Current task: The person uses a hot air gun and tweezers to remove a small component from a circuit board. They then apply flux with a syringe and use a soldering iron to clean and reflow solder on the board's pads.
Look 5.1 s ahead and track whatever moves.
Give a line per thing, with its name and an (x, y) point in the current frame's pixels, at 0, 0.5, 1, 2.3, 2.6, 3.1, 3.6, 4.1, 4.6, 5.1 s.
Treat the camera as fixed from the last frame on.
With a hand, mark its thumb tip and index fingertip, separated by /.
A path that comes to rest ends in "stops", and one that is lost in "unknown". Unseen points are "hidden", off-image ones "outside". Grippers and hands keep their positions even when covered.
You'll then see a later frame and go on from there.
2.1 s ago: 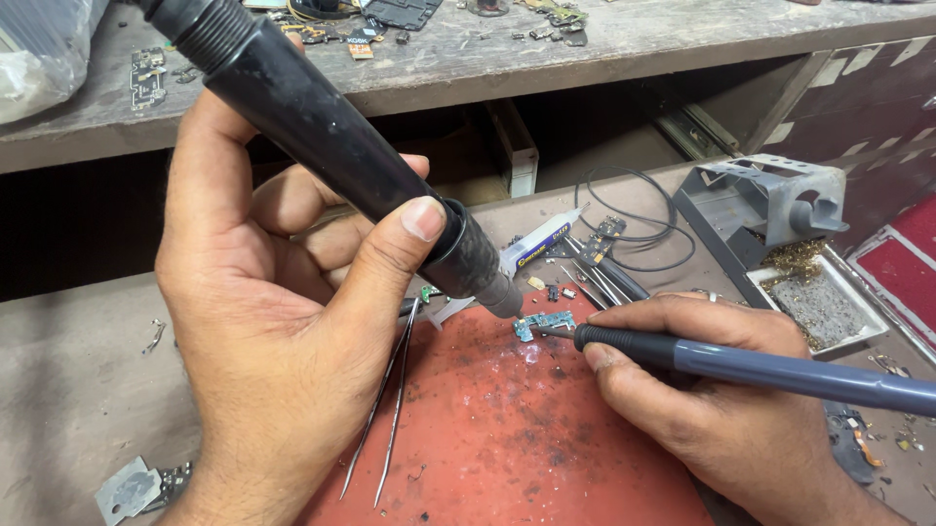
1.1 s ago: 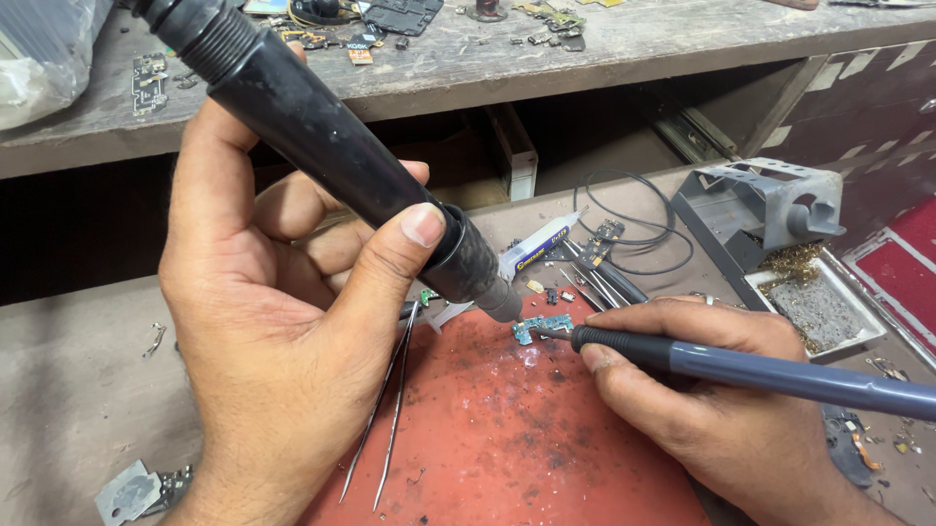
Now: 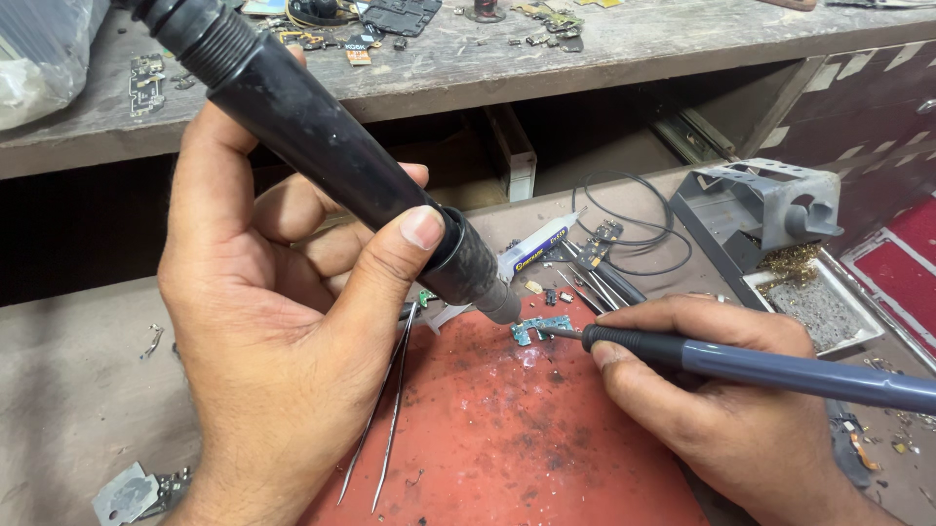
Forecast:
black hot air gun: (333, 152) (336, 153) (337, 153) (335, 154) (336, 154) (338, 155) (346, 161) stops
left hand: (427, 220)/(287, 72) (425, 227)/(284, 84) (427, 222)/(290, 72) (427, 220)/(293, 76) (427, 224)/(287, 76) (425, 229)/(294, 88) (433, 225)/(322, 93) (435, 224)/(330, 95) (435, 220)/(324, 84) (428, 225)/(313, 94)
right hand: (609, 356)/(606, 327) (609, 356)/(604, 325) (601, 364)/(593, 330) (602, 365)/(594, 333) (601, 364)/(593, 334) (606, 369)/(599, 345) stops

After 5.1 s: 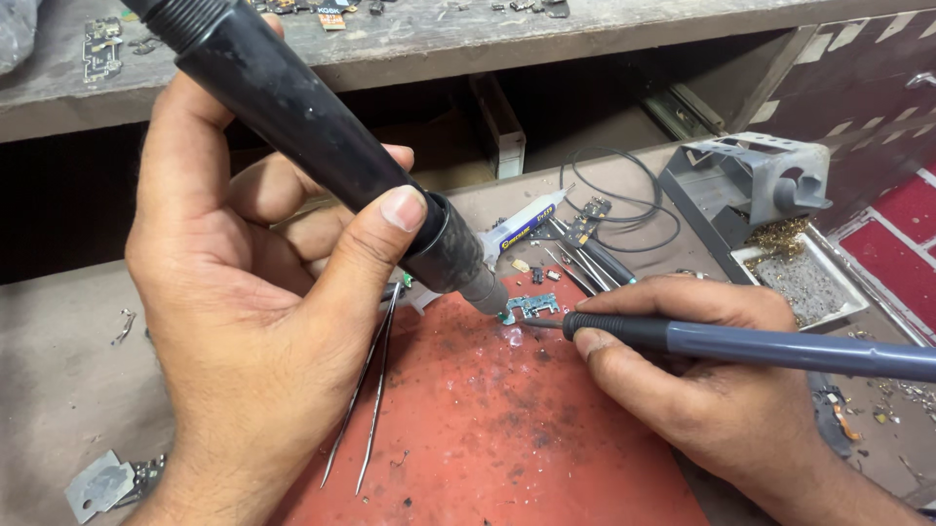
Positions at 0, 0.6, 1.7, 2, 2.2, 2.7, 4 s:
left hand: (402, 194)/(271, 48) (407, 198)/(259, 35) (401, 203)/(243, 36) (407, 206)/(251, 42) (409, 200)/(250, 33) (415, 202)/(257, 22) (402, 206)/(250, 38)

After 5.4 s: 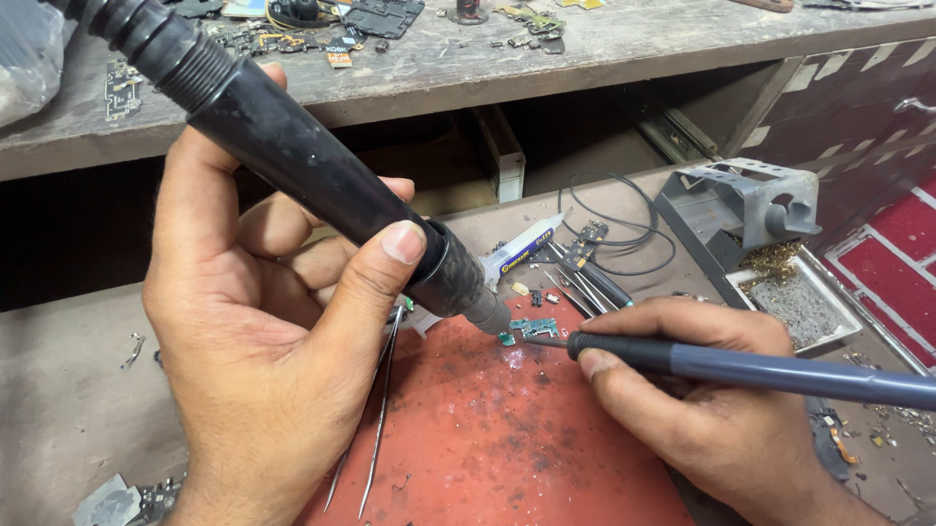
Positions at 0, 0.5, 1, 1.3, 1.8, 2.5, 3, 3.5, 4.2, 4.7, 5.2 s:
right hand: (597, 362)/(589, 340) (590, 376)/(580, 343) (592, 368)/(581, 336) (588, 370)/(579, 342) (586, 371)/(579, 339) (584, 365)/(574, 331) stops

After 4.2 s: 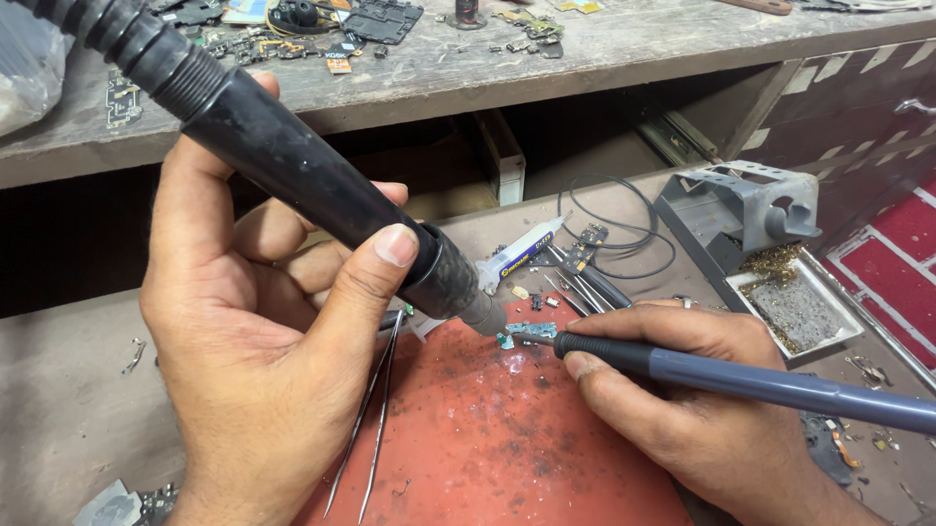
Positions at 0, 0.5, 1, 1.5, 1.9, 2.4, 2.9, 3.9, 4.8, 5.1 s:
black hot air gun: (304, 174) (305, 174) (307, 176) (299, 172) (258, 165) (269, 170) (271, 168) (274, 170) stops
blue-grey soldering iron: (705, 374) (705, 374) (705, 372) (711, 373) (695, 412) (685, 414) (686, 409) (687, 413) (690, 403) (684, 410)
left hand: (402, 237)/(263, 91) (400, 239)/(256, 94) (400, 242)/(258, 98) (397, 235)/(254, 94) (360, 217)/(206, 87) (373, 226)/(223, 96) (376, 230)/(225, 92) (375, 226)/(227, 93) stops
right hand: (584, 368)/(570, 334) (581, 366)/(570, 334) (581, 365)/(569, 330) (589, 362)/(580, 329) (573, 431)/(558, 396) (558, 438)/(548, 406) (559, 431)/(548, 403) (559, 441)/(551, 412) (565, 434)/(553, 402) (563, 434)/(552, 404)

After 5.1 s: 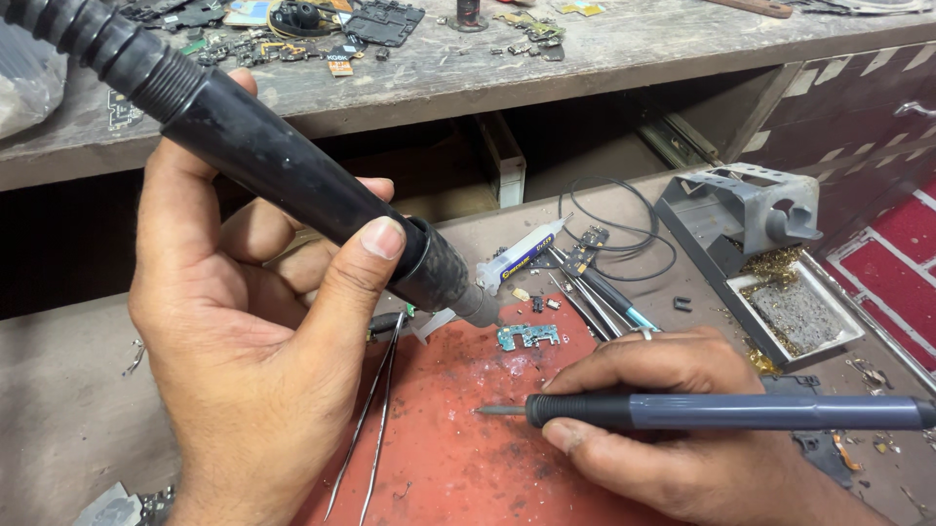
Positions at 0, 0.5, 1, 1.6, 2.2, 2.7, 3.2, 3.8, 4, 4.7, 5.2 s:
black hot air gun: (287, 172) (289, 172) (285, 172) (294, 171) (303, 174) (305, 175) (305, 176) (308, 177) (310, 177) (295, 181) (297, 226)
blue-grey soldering iron: (687, 412) (688, 412) (710, 398) (712, 371) (709, 371) (707, 378) (708, 378) (709, 375) (710, 374) (775, 378) outside
left hand: (388, 227)/(241, 93) (391, 230)/(244, 93) (388, 229)/(238, 90) (393, 231)/(247, 90) (401, 235)/(263, 93) (401, 235)/(263, 100) (400, 238)/(261, 93) (407, 236)/(263, 91) (405, 237)/(264, 95) (390, 235)/(232, 82) (304, 235)/(293, 206)
right hand: (566, 436)/(555, 406) (560, 437)/(549, 409) (582, 410)/(569, 372) (592, 365)/(590, 340) (589, 367)/(588, 341) (589, 380)/(571, 345) (591, 379)/(577, 346) (588, 374)/(579, 343) (586, 370)/(580, 339) (638, 347)/(627, 309) (859, 284)/(848, 271)

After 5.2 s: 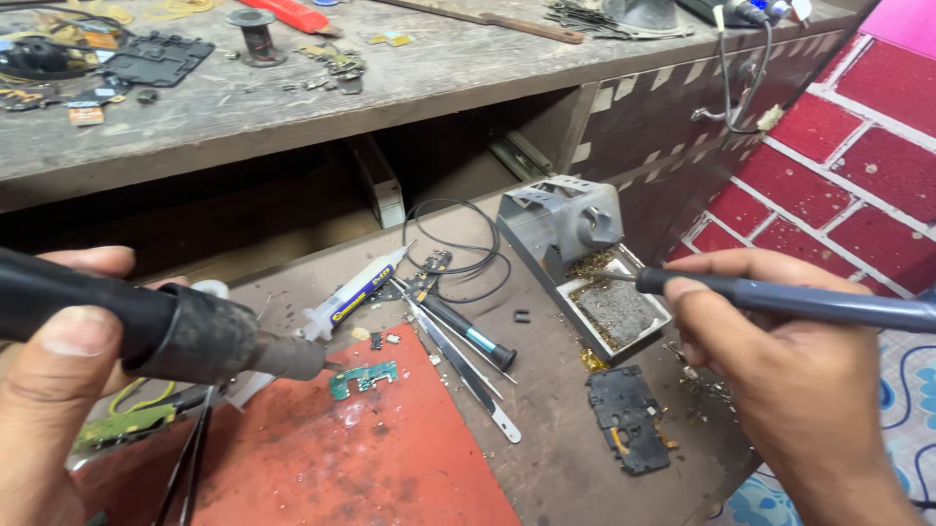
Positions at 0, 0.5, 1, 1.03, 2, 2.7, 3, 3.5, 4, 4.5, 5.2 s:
black hot air gun: (102, 310) (135, 294) (145, 294) (145, 294) (255, 214) (255, 247) (259, 245) (259, 244) (249, 247) (80, 211) outside
blue-grey soldering iron: (775, 298) (777, 303) (767, 310) (766, 310) (758, 315) (770, 308) (770, 312) (763, 312) (768, 311) (764, 295) (462, 201)
left hand: (101, 323)/(105, 284) (147, 299)/(145, 264) (168, 294)/(157, 267) (169, 294)/(160, 266) (377, 247)/(255, 182) (368, 262)/(217, 192) (368, 263)/(217, 191) (366, 266)/(216, 195) (359, 267)/(217, 200) (206, 225)/(43, 158) (12, 291)/outside
right hand: (680, 288)/(674, 276) (652, 274)/(653, 257) (654, 277)/(659, 253) (655, 277)/(661, 255) (650, 280)/(654, 253) (661, 273)/(662, 248) (663, 273)/(666, 248) (660, 275)/(662, 253) (670, 276)/(669, 261) (788, 273)/(769, 303) (368, 250)/(376, 257)

